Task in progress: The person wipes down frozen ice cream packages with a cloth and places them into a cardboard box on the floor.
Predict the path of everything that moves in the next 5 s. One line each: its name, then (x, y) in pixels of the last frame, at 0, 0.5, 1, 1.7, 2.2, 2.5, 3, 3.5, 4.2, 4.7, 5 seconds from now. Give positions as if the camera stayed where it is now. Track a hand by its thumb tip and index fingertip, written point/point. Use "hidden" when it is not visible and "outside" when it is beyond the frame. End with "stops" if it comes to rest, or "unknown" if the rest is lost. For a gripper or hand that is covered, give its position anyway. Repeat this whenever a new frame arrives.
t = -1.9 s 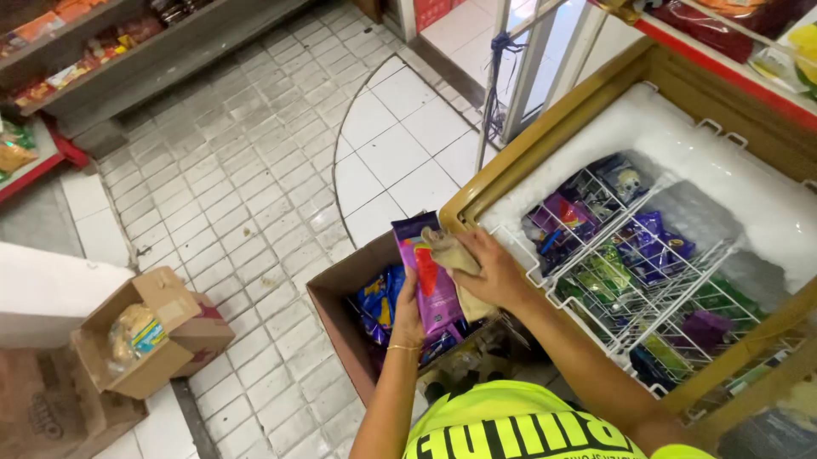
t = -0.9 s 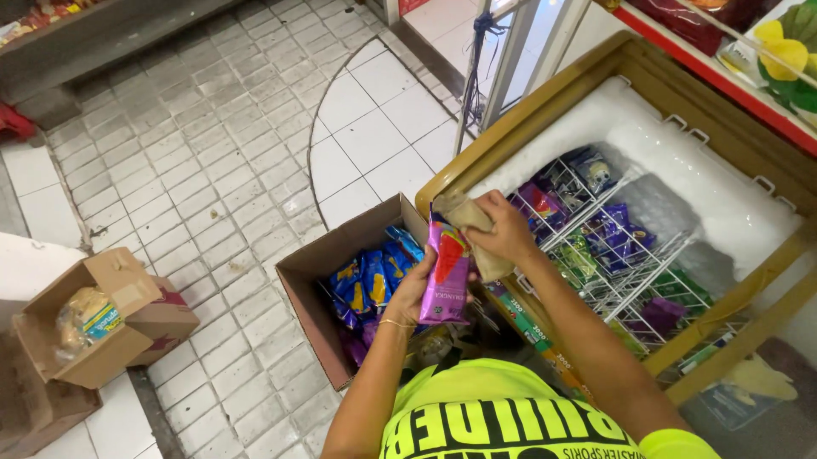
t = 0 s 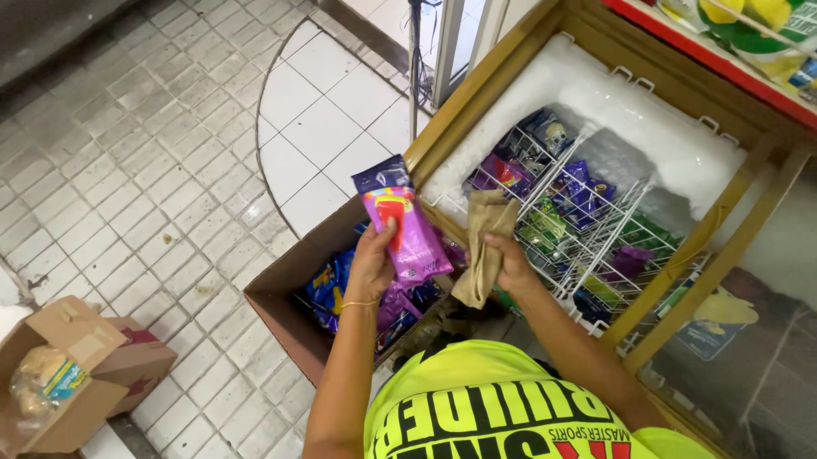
beige cloth: (485, 242) (437, 238) (418, 321) (420, 210) (470, 211) (445, 280) (435, 316) (479, 269) (461, 283) (494, 257) (452, 243)
purple watermelon ice cream packet: (402, 223) (400, 216) (371, 233) (412, 257) (391, 238) (390, 224) (402, 224) (420, 202) (405, 216) (387, 218) (406, 235)
left hand: (393, 223)/(392, 213) (374, 216)/(404, 214) (329, 222)/(367, 201) (378, 228)/(429, 237) (340, 226)/(397, 205) (361, 216)/(401, 193) (365, 212)/(401, 197) (399, 217)/(377, 205) (400, 228)/(398, 220) (390, 226)/(387, 223) (404, 241)/(404, 237)
right hand: (482, 239)/(477, 227) (423, 243)/(429, 220) (438, 331)/(420, 308) (423, 224)/(418, 196) (458, 218)/(462, 191) (450, 291)/(436, 262) (446, 314)/(425, 293) (477, 271)/(474, 231) (447, 294)/(446, 262) (477, 264)/(481, 237) (438, 255)/(439, 227)

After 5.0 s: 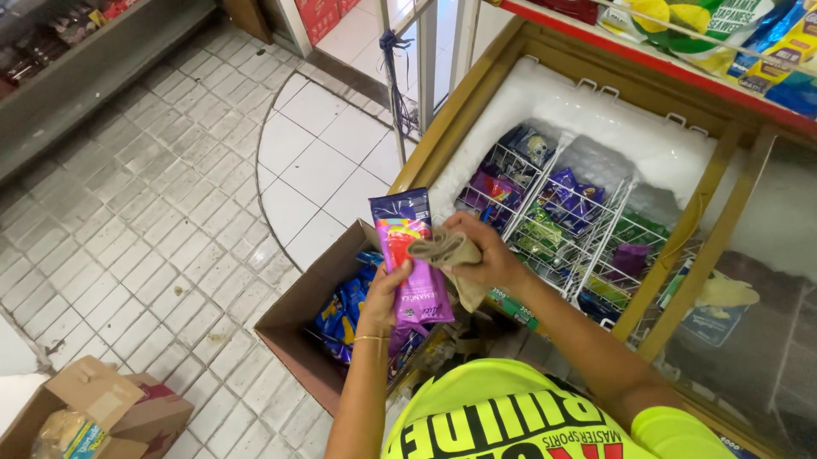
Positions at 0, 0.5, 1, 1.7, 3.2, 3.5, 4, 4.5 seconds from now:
beige cloth: (454, 260) (436, 243) (460, 297) (426, 259) (473, 235) (493, 228) (466, 244) (449, 247)
purple watermelon ice cream packet: (411, 258) (406, 258) (399, 253) (381, 242) (393, 258) (411, 268) (430, 297) (423, 298)
left hand: (409, 263)/(408, 259) (398, 251)/(404, 260) (402, 248)/(401, 249) (406, 251)/(393, 236) (362, 263)/(386, 244) (317, 297)/(392, 251) (429, 316)/(440, 281) (437, 288)/(432, 277)
right hand: (442, 272)/(440, 246) (433, 251)/(429, 230) (471, 305)/(453, 287) (433, 268)/(420, 245) (457, 230)/(465, 218) (477, 228)/(478, 209) (453, 256)/(448, 233) (449, 256)/(441, 228)

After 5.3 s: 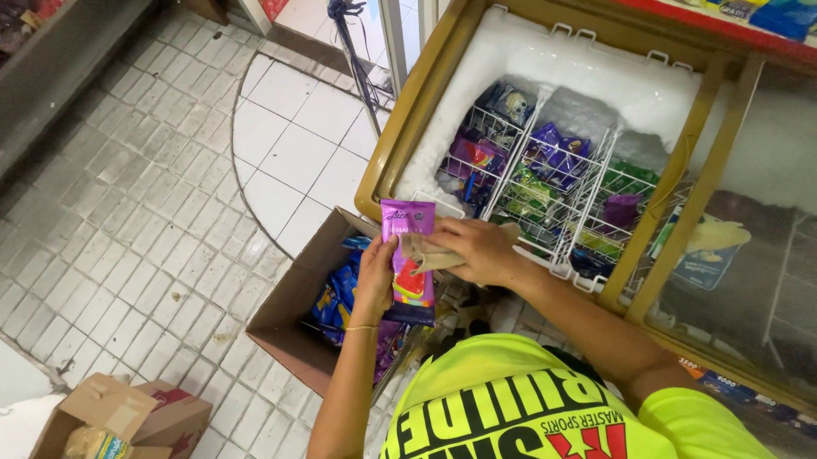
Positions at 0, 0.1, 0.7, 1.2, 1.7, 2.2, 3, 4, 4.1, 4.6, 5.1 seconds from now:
beige cloth: (438, 252) (442, 272) (536, 274) (578, 285) (607, 278) (571, 253) (486, 247) (484, 291) (472, 289) (426, 288) (398, 312)
purple watermelon ice cream packet: (408, 260) (405, 254) (431, 227) (494, 208) (490, 160) (471, 162) stops
purple watermelon ice cream packet: hidden hidden hidden hidden hidden hidden hidden (412, 312) (412, 315) (368, 307) (327, 296)
left hand: (392, 242)/(397, 233) (388, 235)/(391, 225) (430, 223)/(418, 206) (490, 199)/(485, 195) (486, 155)/(482, 163) (458, 196)/(454, 193) (308, 319)/(309, 321) (410, 319)/(404, 311) (408, 320)/(400, 321) (352, 299)/(355, 308) (305, 321)/(318, 322)
right hand: (442, 262)/(429, 240) (451, 283)/(437, 261) (521, 273)/(520, 249) (567, 282)/(576, 264) (599, 277)/(608, 261) (560, 250)/(563, 230) (510, 215)/(471, 220) (497, 272)/(480, 272) (483, 266)/(460, 275) (417, 288)/(417, 275) (393, 319)/(380, 288)

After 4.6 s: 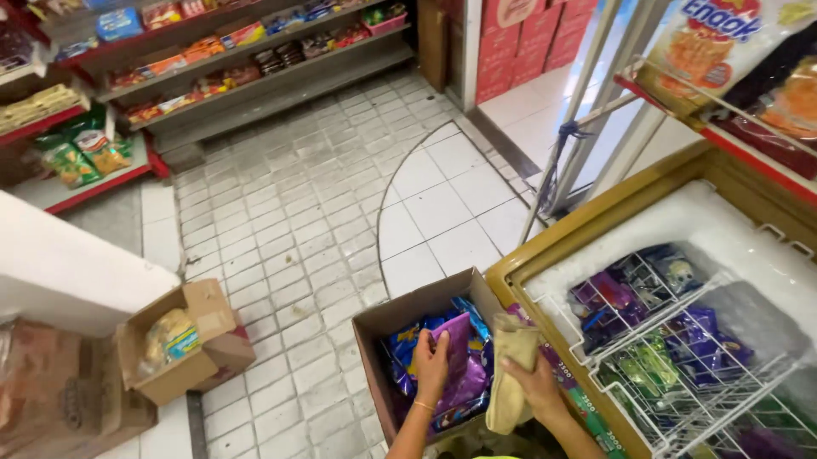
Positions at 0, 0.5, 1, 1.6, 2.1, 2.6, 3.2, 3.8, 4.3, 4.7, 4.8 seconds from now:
beige cloth: (512, 370) (482, 373) (518, 339) (521, 390) (533, 392) (518, 363) (517, 354) (534, 303) (523, 287) (452, 352) (464, 365)
purple watermelon ice cream packet: (453, 351) (443, 320) (462, 354) (442, 348) (451, 339) (473, 297) (473, 315) (474, 326) (452, 318) (435, 299) (431, 300)
left hand: (444, 335)/(442, 344) (416, 328)/(424, 336) (397, 318)/(411, 319) (395, 290)/(416, 300) (425, 274)/(443, 260) (489, 323)/(483, 310) (485, 366)/(477, 333) (477, 368)/(474, 336) (435, 328)/(449, 327) (393, 306)/(439, 298) (396, 307)/(434, 297)
right hand: (505, 364)/(510, 353) (473, 376)/(478, 342) (511, 338)/(511, 323) (517, 411)/(507, 378) (544, 404)/(501, 357) (510, 364)/(507, 324) (499, 364)/(502, 331) (516, 303)/(524, 278) (506, 282)/(522, 262) (465, 364)/(454, 330) (472, 385)/(462, 352)

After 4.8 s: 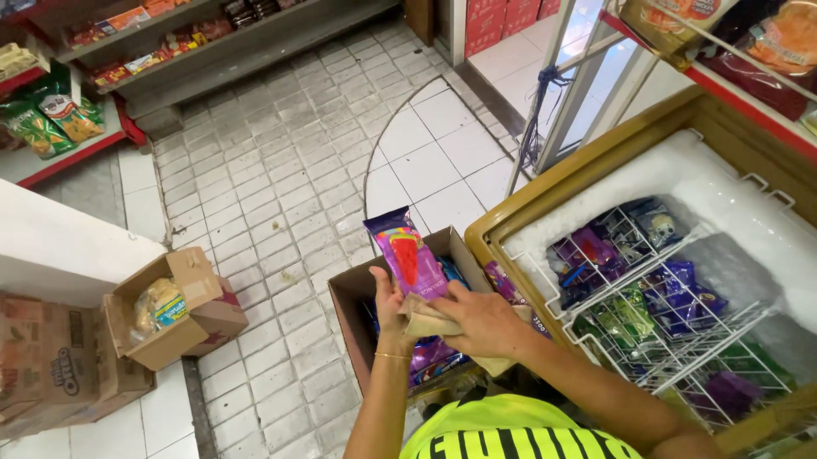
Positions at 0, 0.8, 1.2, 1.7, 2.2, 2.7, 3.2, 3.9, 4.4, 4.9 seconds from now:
beige cloth: (440, 321) (487, 321) (511, 280) (474, 342) (522, 363) (467, 343) (469, 282) (480, 286) (447, 309) (445, 330)
purple watermelon ice cream packet: (407, 259) (447, 275) (460, 293) (426, 291) (437, 292) (447, 302) (451, 320) (425, 310) (435, 309) (427, 312)
left hand: (372, 267)/(410, 257) (445, 292)/(442, 274) (455, 301)/(445, 264) (414, 299)/(454, 256) (430, 264)/(457, 259) (409, 267)/(461, 256) (428, 301)/(450, 297) (384, 284)/(439, 270) (414, 282)/(429, 291) (398, 285)/(428, 282)
right hand: (448, 341)/(438, 309) (478, 336)/(471, 303) (496, 285)/(505, 265) (466, 356)/(463, 325) (514, 370)/(500, 340) (467, 354)/(459, 328) (468, 300)/(471, 271) (472, 295)/(477, 266) (458, 321)/(436, 290) (452, 340)/(429, 310)

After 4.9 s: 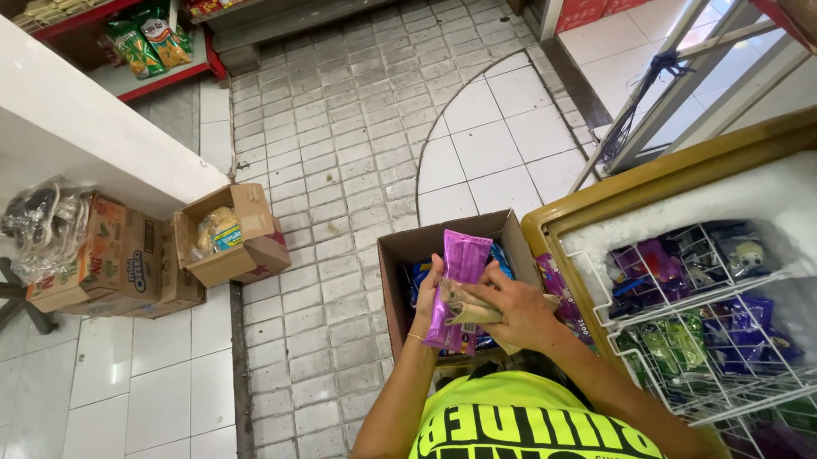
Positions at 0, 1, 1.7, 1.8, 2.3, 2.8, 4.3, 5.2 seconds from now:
beige cloth: (472, 310) (477, 357) (497, 331) (511, 326) (564, 284) (563, 284) (529, 257) (596, 374)
purple watermelon ice cream packet: (457, 288) (439, 262) (454, 262) (463, 260) (497, 248) (493, 259) (486, 294) (516, 275)
left hand: (433, 257)/(464, 259) (403, 228)/(439, 217) (403, 232)/(439, 221) (405, 235)/(430, 225) (441, 254)/(454, 233) (428, 247)/(467, 257) (456, 261)/(498, 282) (516, 265)/(513, 255)
right hand: (477, 321)/(460, 288) (490, 367)/(465, 345) (488, 342)/(474, 302) (498, 331)/(489, 302) (557, 282)/(569, 246) (554, 279)/(569, 256) (520, 253)/(533, 226) (580, 365)/(582, 331)

